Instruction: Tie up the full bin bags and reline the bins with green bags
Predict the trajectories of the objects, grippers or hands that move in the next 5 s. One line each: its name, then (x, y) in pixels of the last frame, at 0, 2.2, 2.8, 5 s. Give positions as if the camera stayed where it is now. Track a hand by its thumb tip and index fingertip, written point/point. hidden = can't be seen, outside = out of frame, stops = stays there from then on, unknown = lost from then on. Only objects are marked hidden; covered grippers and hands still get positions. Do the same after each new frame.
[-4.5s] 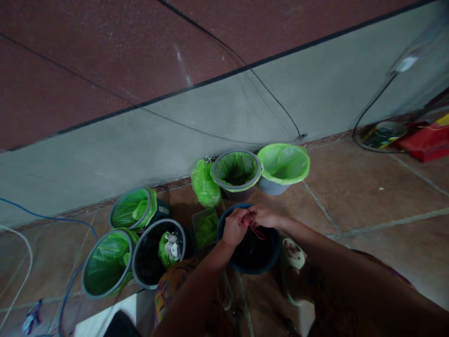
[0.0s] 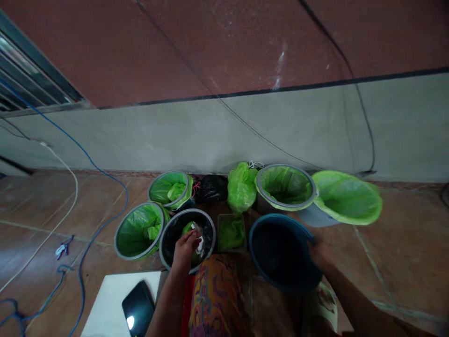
green bin bag: hidden hidden (370, 262) (273, 247)
left hand: (199, 233)/(198, 233) (248, 232)/(250, 237) (283, 227)/(278, 230) (257, 240)/(251, 236)

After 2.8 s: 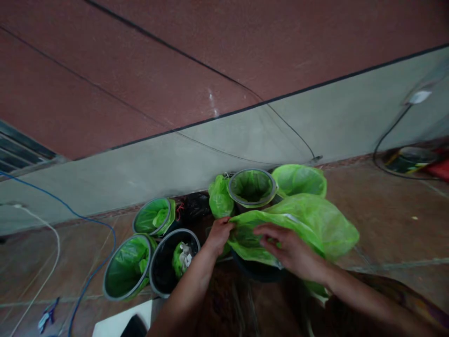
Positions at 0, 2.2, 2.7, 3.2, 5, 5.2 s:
green bin bag: (295, 232) (251, 245) (265, 244) (266, 251) (257, 249) (256, 249)
left hand: (240, 224)/(238, 228) (237, 242)/(233, 240) (231, 240)/(229, 237) (232, 242)/(227, 230) (239, 218)/(242, 219) (240, 219)/(242, 219)

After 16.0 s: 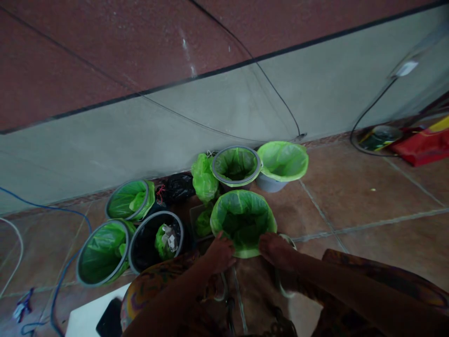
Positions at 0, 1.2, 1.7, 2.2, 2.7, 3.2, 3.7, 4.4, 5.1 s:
left hand: (234, 259)/(233, 256) (270, 237)/(267, 223) unknown

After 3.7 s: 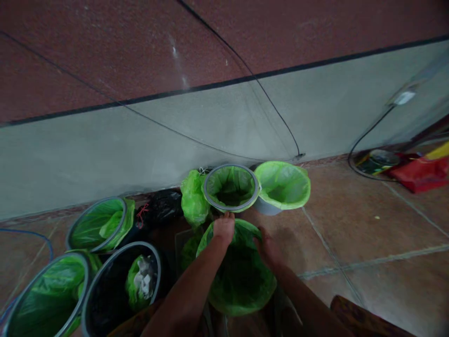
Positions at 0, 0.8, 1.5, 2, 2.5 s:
left hand: (232, 225)/(232, 219) (213, 225)/(216, 230) (211, 220)/(210, 220) (223, 227)/(224, 226) (221, 232)/(218, 226)
right hand: (253, 238)/(256, 229) (243, 225)/(242, 222) unknown

